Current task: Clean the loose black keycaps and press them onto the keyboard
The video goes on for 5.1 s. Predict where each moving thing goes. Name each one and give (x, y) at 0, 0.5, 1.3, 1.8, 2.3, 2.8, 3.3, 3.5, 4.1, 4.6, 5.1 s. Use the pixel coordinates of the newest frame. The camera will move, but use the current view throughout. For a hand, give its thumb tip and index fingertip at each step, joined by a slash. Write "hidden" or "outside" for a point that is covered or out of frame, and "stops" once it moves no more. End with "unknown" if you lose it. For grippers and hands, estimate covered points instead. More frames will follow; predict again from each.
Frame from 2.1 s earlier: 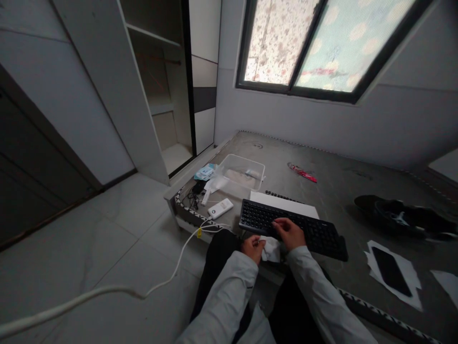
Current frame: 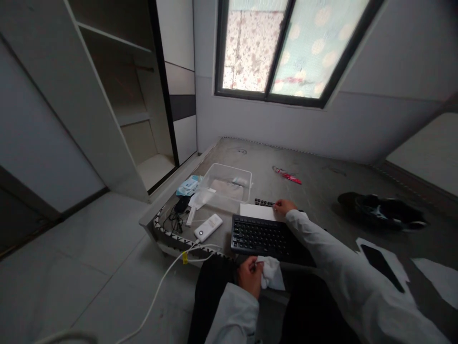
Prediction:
white cleaning wipe: (270, 272) (260, 254) (268, 256) (266, 255) (271, 267) (281, 296) (277, 297) (276, 288) (285, 276) (289, 288) (285, 292)
black keycap: hidden hidden (257, 199) (256, 196) (287, 223) (300, 290) (284, 295) (287, 292) hidden hidden hidden
left hand: (261, 262)/(262, 259) (252, 245)/(250, 244) (258, 248)/(257, 250) (257, 245)/(257, 245) (263, 250)/(263, 261) (279, 278)/(279, 277) (273, 276)/(272, 280) (271, 274)/(271, 273) (285, 287)/(277, 270) (285, 282)/(280, 275) (284, 283)/(280, 277)
right hand: (273, 206)/(274, 208) (268, 195)/(268, 196) (258, 198)/(258, 196) (259, 195)/(257, 195) (292, 231)/(287, 224) (313, 299)/(304, 285) (292, 302)/(284, 291) (290, 296)/(282, 283) (288, 285)/(285, 278) (290, 290)/(288, 286) (300, 283)/(284, 272)

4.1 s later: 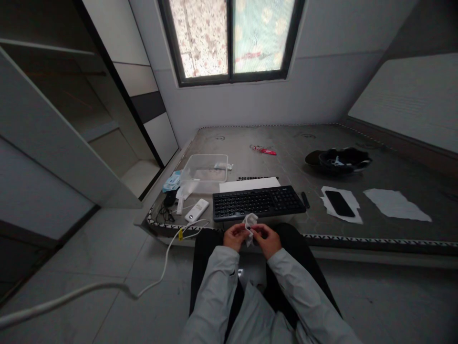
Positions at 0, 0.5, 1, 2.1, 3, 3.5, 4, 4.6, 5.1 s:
white cleaning wipe: (250, 226) (254, 233) (252, 237) (251, 234) (256, 237) (254, 237) (254, 238) (251, 234) (254, 239)

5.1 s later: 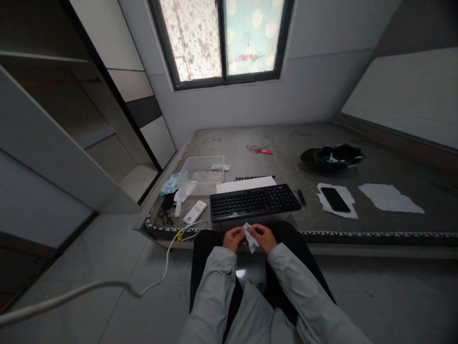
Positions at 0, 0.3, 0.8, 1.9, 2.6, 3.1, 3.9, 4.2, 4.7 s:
left hand: (246, 231)/(246, 229) (248, 233)/(249, 232) (248, 234)/(244, 230) (245, 230)/(244, 229) (240, 226)/(238, 223) (240, 230)/(242, 227) (247, 232)/(244, 226) (246, 230)/(242, 225) (242, 228)/(238, 222)
right hand: (248, 230)/(247, 231) (249, 230)/(249, 233) (249, 228)/(245, 229) (248, 232)/(245, 229) (251, 228)/(248, 223) (252, 227)/(248, 222) (252, 228)/(249, 224) (256, 225)/(256, 223) (255, 226)/(252, 225)

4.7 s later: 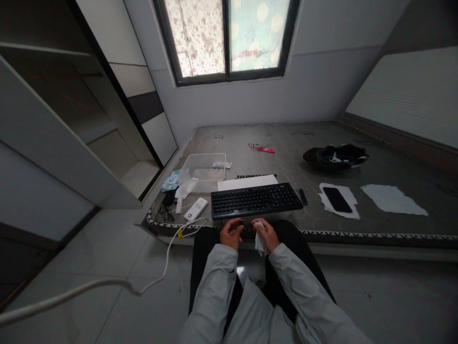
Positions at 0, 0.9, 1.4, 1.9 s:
white cleaning wipe: (259, 239) (258, 242) (230, 205) (218, 195)
left hand: (243, 226)/(239, 220) (244, 230)/(243, 224) (217, 224)/(212, 217) unknown
right hand: (256, 225)/(253, 223) (246, 228)/(245, 226) (220, 204)/(222, 201) (213, 200)/(214, 198)

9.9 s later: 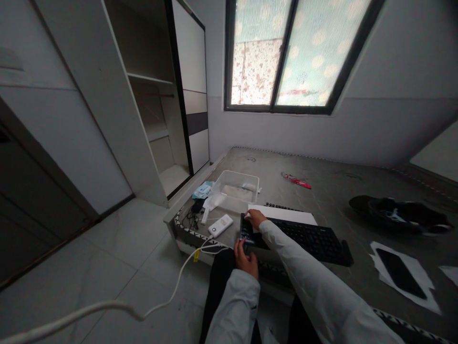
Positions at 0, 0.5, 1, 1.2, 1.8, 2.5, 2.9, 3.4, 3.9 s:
white cleaning wipe: (249, 216) (245, 217) (244, 224) (245, 226) (246, 228) (251, 227) (261, 245) (282, 259) (286, 255)
right hand: (246, 218)/(246, 216) (245, 221)/(245, 217) (248, 223)/(243, 222) (248, 226)/(241, 221) (248, 227)/(241, 223) (253, 228)/(245, 220) (261, 235)/(258, 221) (288, 246)/(282, 240) (297, 245)/(289, 242)

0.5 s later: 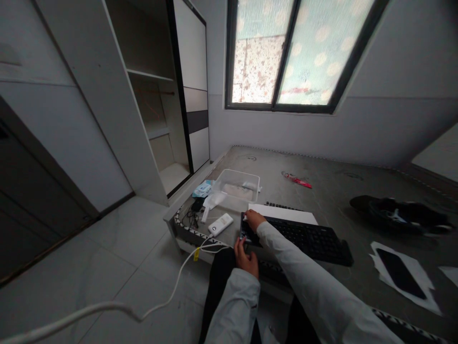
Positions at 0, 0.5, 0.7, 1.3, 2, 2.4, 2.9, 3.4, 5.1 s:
white cleaning wipe: (246, 216) (244, 223) (245, 225) (246, 227) (252, 226) (261, 244) (283, 259) (287, 255) (272, 233)
right hand: (245, 221)/(245, 216) (248, 222)/(244, 221) (249, 225)/(242, 220) (249, 226)/(242, 222) (254, 227)/(246, 219) (261, 234)/(259, 221) (289, 246)/(283, 240) (299, 244)/(290, 242) (269, 197)/(270, 197)

